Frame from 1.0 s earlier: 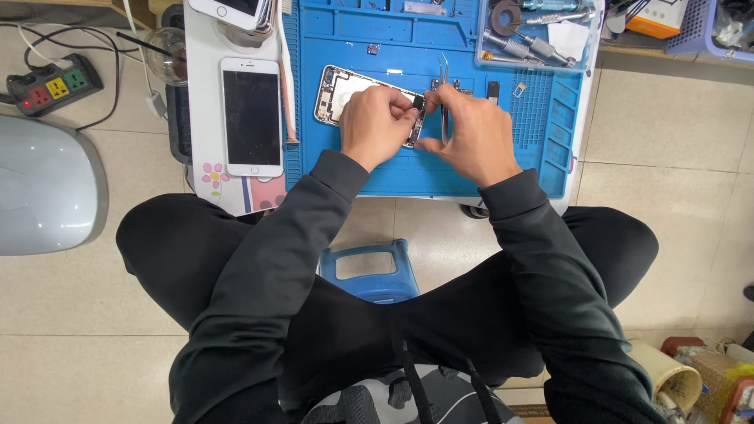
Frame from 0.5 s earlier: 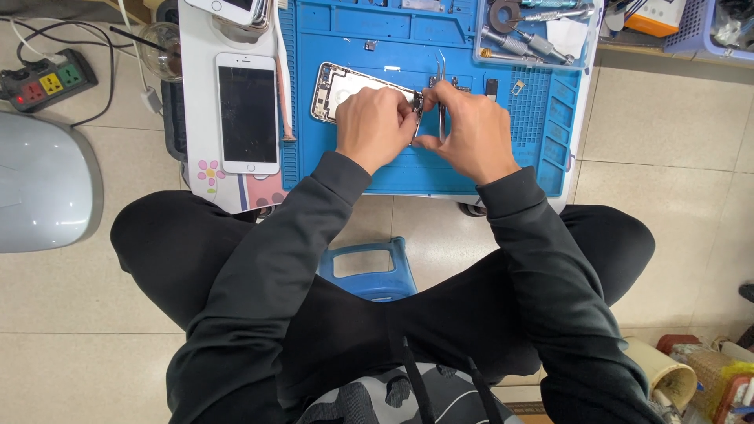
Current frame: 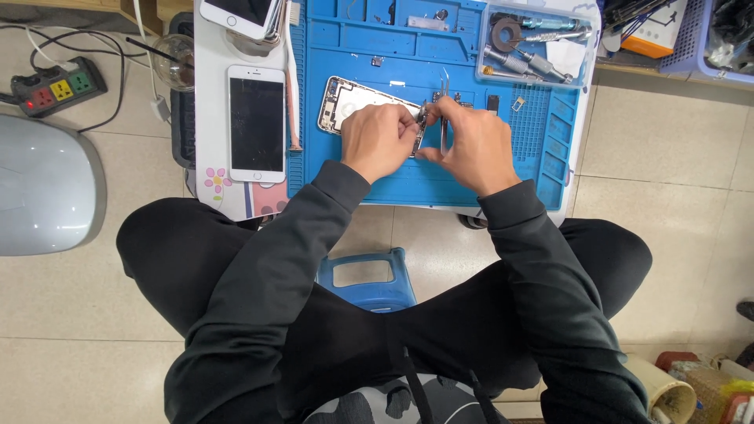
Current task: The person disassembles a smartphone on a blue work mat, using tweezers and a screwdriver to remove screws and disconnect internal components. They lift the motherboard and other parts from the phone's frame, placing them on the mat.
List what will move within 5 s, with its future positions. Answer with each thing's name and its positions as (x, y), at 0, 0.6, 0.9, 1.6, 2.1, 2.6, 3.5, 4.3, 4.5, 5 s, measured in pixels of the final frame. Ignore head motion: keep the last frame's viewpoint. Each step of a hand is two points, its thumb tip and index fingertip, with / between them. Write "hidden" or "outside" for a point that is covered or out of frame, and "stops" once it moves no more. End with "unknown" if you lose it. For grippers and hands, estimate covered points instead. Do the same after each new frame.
curved metal tweezers: (445, 113) (443, 112) (443, 113) (443, 114) (444, 113) (548, 91) (531, 153) stops
silver precision screwdriver: (541, 65) (541, 65) (541, 65) (541, 65) (541, 65) (541, 65) (541, 65) (560, 71) (493, 128) (472, 131)
left hand: (409, 126)/(407, 129) (410, 128)/(409, 131) (411, 127)/(408, 130) (408, 134)/(399, 147) (410, 137)/(399, 147) (413, 136)/(401, 138) (410, 138)/(387, 110) (412, 138)/(404, 108) stops
right hand: (428, 154)/(432, 125) (429, 155)/(431, 127) (429, 155)/(432, 128) (428, 154)/(433, 130) (420, 153)/(435, 127) (536, 112)/(519, 110) (569, 74)/(568, 76) (551, 74)/(563, 63) (484, 130)/(494, 117) (463, 128)/(461, 123)

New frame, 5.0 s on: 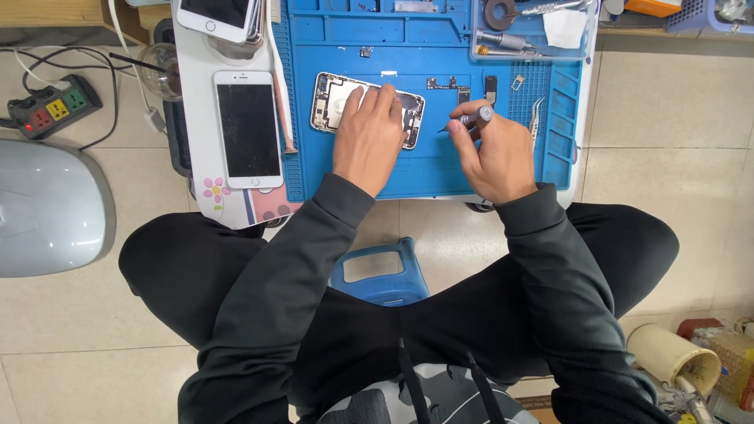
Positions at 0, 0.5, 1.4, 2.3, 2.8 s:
silver precision screwdriver: (468, 120) (442, 133) (429, 137) (421, 144) (429, 136)
left hand: (406, 132)/(397, 101) (411, 140)/(392, 105) (408, 141)/(394, 103) (406, 148)/(397, 102) (419, 143)/(401, 100)
right hand: (458, 117)/(456, 113) (427, 138)/(426, 134) (418, 132)/(429, 124) (429, 138)/(424, 127) (439, 122)/(430, 113)

